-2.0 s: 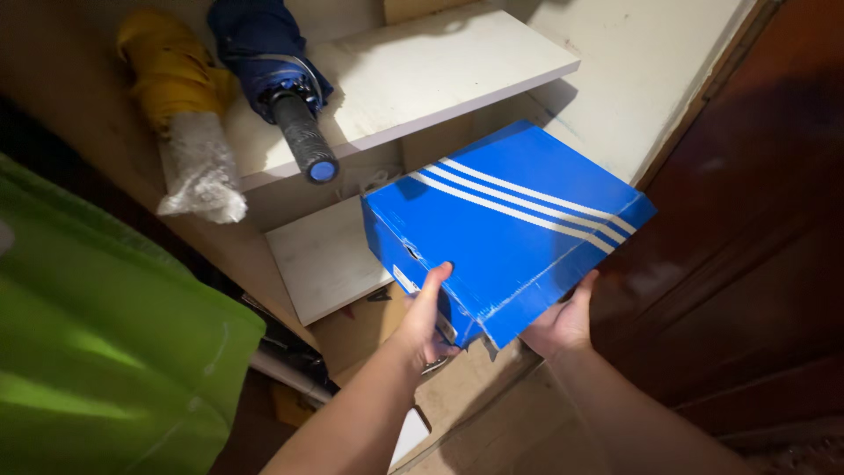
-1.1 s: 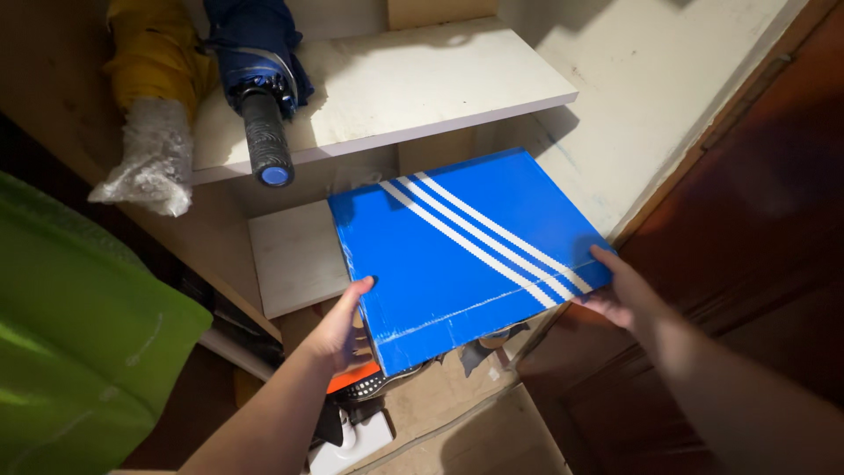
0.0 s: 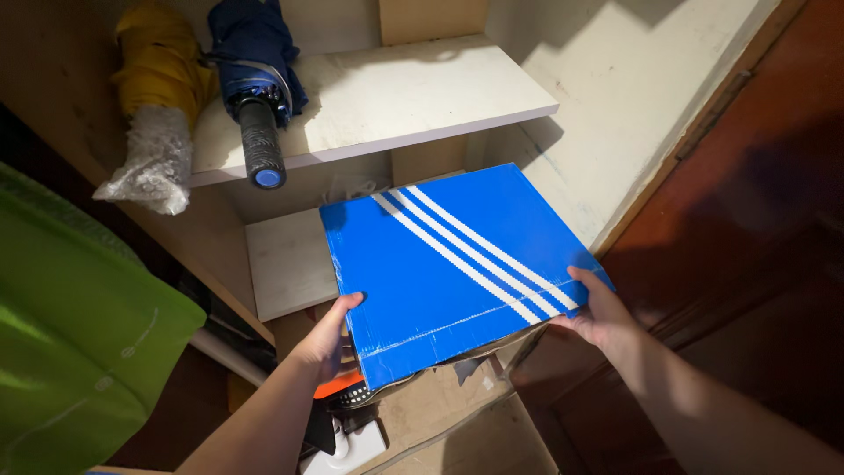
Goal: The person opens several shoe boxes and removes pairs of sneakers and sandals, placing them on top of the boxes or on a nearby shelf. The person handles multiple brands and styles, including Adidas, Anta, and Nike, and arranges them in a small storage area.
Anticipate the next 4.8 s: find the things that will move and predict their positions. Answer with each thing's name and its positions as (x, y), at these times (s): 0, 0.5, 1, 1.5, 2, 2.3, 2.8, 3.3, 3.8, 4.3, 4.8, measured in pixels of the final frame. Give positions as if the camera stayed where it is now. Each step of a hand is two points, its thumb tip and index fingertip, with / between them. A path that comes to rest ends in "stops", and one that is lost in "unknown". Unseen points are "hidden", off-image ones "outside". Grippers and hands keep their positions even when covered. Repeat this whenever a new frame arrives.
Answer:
blue Adidas shoe box: (455, 270) (456, 262) (492, 303) outside outside outside hidden hidden hidden hidden outside
left hand: (359, 297)/(366, 315) (348, 284)/(363, 298) (359, 293)/(388, 310) (431, 398)/(440, 418) outside outside unknown
right hand: (571, 270)/(566, 270) (587, 273)/(582, 273) (664, 377)/(646, 365) outside unknown

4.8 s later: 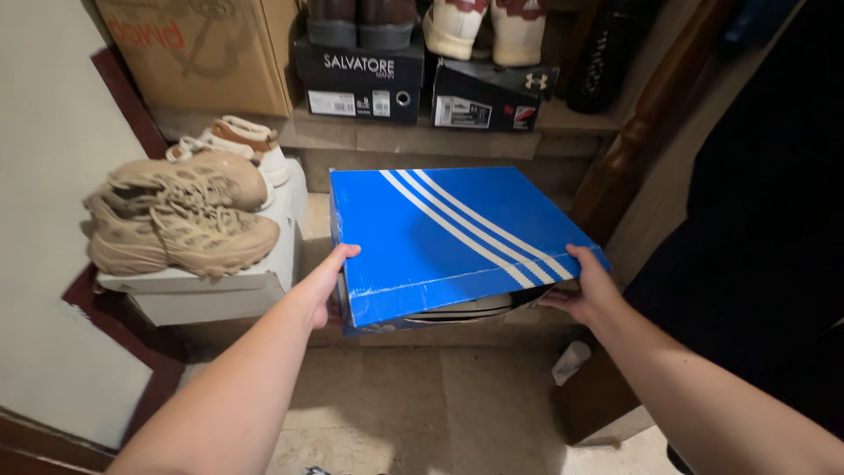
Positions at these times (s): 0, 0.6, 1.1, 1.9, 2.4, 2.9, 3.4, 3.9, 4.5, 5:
blue Adidas shoe box: (455, 244) (410, 244) (398, 232) (393, 244) (375, 205) (381, 207) (388, 201) (384, 196) (395, 205) (392, 223)
white floral high-top sneaker: hidden hidden hidden (354, 270) (354, 270) (354, 270) (363, 284) (363, 282) (369, 257) (315, 161)
left hand: (357, 247)/(361, 266) (326, 243)/(338, 260) (366, 303)/(332, 248) (309, 237)/(303, 217) (313, 163)/(293, 115) (293, 158)/(298, 98) (347, 275)/(342, 249) (340, 280)/(331, 254) (366, 233)/(364, 218) (312, 123)/(298, 110)
right hand: (569, 245)/(568, 254) (509, 248)/(509, 252) (496, 242)/(494, 251) (522, 186)/(511, 201) (490, 117)/(527, 100) (430, 172)/(428, 117) (421, 174)/(416, 141) (436, 175)/(431, 151) (444, 180)/(442, 157) (469, 231)/(466, 218)

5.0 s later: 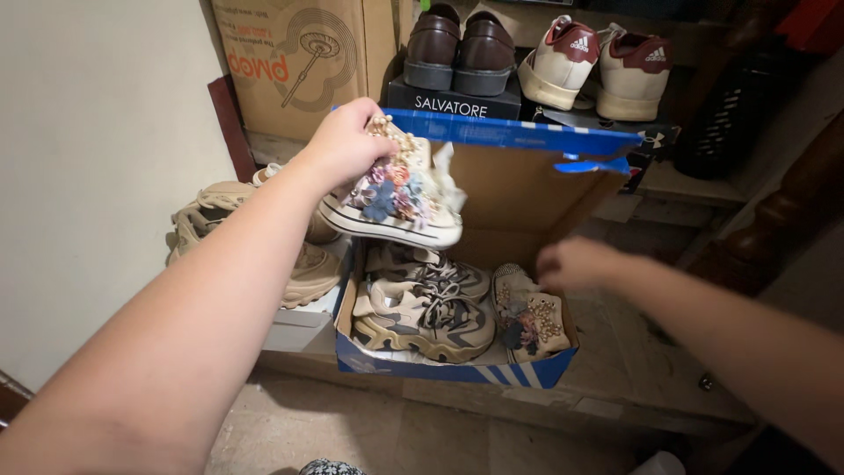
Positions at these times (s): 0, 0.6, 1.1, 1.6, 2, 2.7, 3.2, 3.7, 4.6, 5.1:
blue Adidas shoe box: (475, 270) (475, 270) (475, 270) (475, 270) (475, 270) (475, 270) (475, 270) (464, 252) stops
white floral high-top sneaker: (393, 191) (360, 186) (338, 182) (214, 161) (193, 161) (149, 159) (201, 177) stops
white floral high-top sneaker: (530, 317) (529, 311) (533, 265) (376, 189) (288, 151) (211, 201) (231, 187) (271, 172) stops
pair of beige and gray chunky sneakers: (425, 306) (425, 306) (425, 306) (425, 306) (425, 306) (425, 306) (425, 306) (425, 306) (425, 306) (432, 323)
left hand: (394, 147)/(382, 132) (347, 143)/(324, 132) (329, 133)/(304, 121) (197, 109)/(158, 98) (192, 141)/(153, 134) (264, 208)/(206, 165) (270, 209)/(191, 159) (342, 231)/(341, 191) (386, 170)/(397, 139) (378, 155)/(387, 111)
right hand: (545, 285)/(542, 269) (532, 314)/(550, 293) (540, 232)/(541, 216) (409, 134)/(410, 122) (324, 110)/(338, 96) (236, 166)/(252, 156) (378, 179)/(373, 164) (445, 213)/(443, 181) (416, 259)/(412, 230) (410, 319)/(403, 287)

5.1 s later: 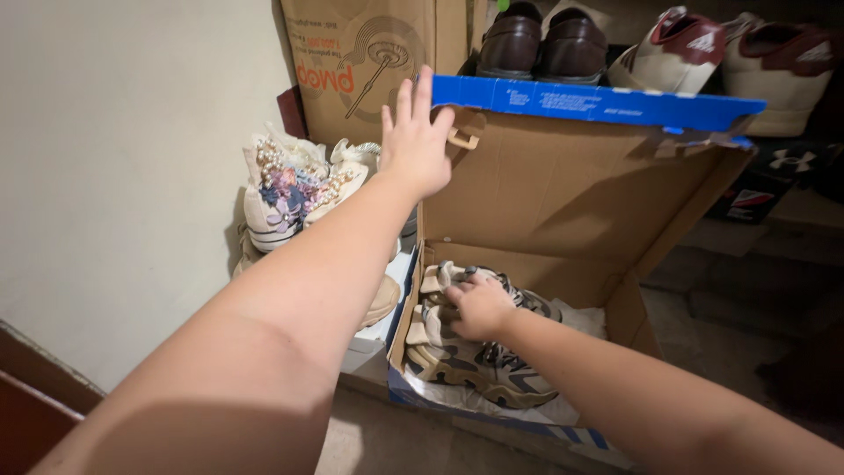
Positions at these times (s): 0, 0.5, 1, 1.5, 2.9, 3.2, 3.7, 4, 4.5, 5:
blue Adidas shoe box: (534, 270) (518, 279) (510, 311) (532, 323) (556, 347) (569, 339) (558, 340) (546, 313) (534, 300) (537, 338)
pair of beige and gray chunky sneakers: (481, 338) (478, 333) (490, 298) (674, 290) (605, 285) (529, 281) (486, 264) stops
left hand: (437, 157)/(450, 111) (438, 142)/(447, 113) (434, 148)/(438, 108) (430, 150)/(439, 103) (449, 309)/(451, 339) (437, 317)/(457, 334) (442, 315)/(459, 309) (436, 299)/(450, 286) (441, 299)/(455, 289) (388, 253)/(353, 243)
right hand: (457, 331)/(451, 296) (457, 312)/(450, 288) (503, 260)/(484, 248) (686, 244)/(657, 221) (625, 248)/(574, 248) (549, 265)/(525, 269) (533, 231)/(511, 195) (610, 290)/(646, 280) (613, 314)/(612, 292) (505, 258)/(544, 219)

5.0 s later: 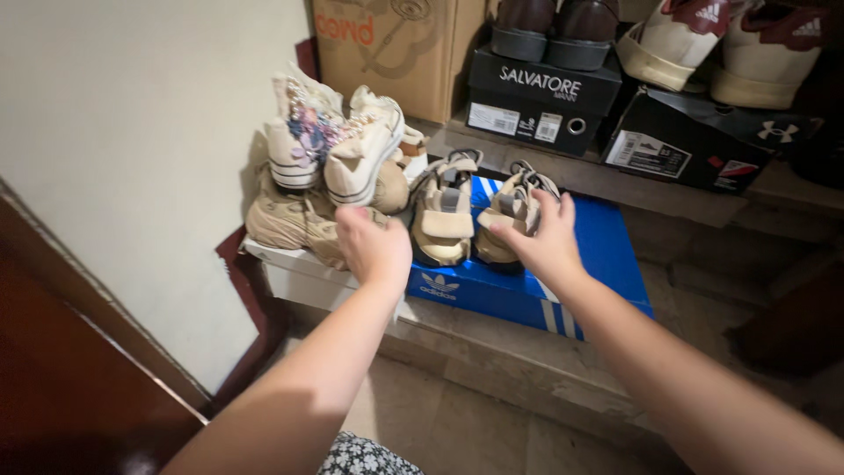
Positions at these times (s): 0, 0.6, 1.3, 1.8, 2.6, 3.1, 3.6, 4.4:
white floral high-top sneaker: (302, 129) (301, 113) (296, 107) (282, 111) (282, 130) (288, 125) (436, 116) (679, 232)
white floral high-top sneaker: (364, 148) (364, 148) (364, 148) (351, 143) (487, 132) (564, 207) (572, 223) (577, 218)
pair of beige and gray chunky sneakers: (481, 214) (473, 214) (477, 216) (460, 204) stops
left hand: (392, 221)/(360, 211) (364, 163)/(324, 127) (328, 117)/(314, 120) (337, 127)/(316, 128) (310, 184)/(291, 114) (313, 153)/(255, 86) (443, 153)/(391, 59) (605, 271)/(607, 238)
right hand: (499, 230)/(536, 196) (504, 242)/(512, 216) (505, 241)/(518, 210) (321, 214)/(386, 140) (488, 159)/(485, 156) (550, 241)/(572, 231) (526, 243)/(611, 197) (642, 262)/(686, 249)

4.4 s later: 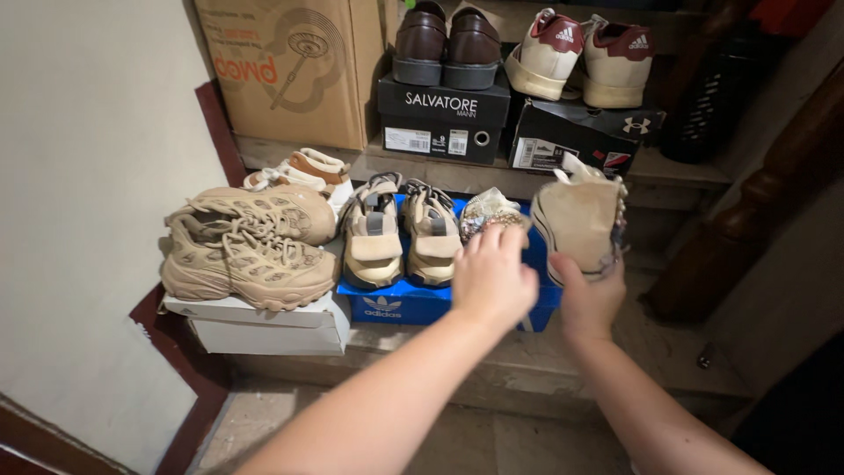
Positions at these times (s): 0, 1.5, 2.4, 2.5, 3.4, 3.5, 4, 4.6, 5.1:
white floral high-top sneaker: (580, 222) (539, 244) (533, 202) (533, 202) (533, 202) (533, 202) hidden hidden hidden
white floral high-top sneaker: (491, 224) (489, 233) (477, 197) (477, 197) (477, 197) (477, 197) (477, 197) hidden hidden
left hand: (525, 268)/(521, 238) (482, 254)/(468, 258) (336, 233)/(297, 170) (307, 220)/(269, 154) unknown
right hand: (558, 254)/(592, 235) (511, 301)/(572, 273) (335, 255)/(375, 162) (313, 237)/(356, 137) unknown

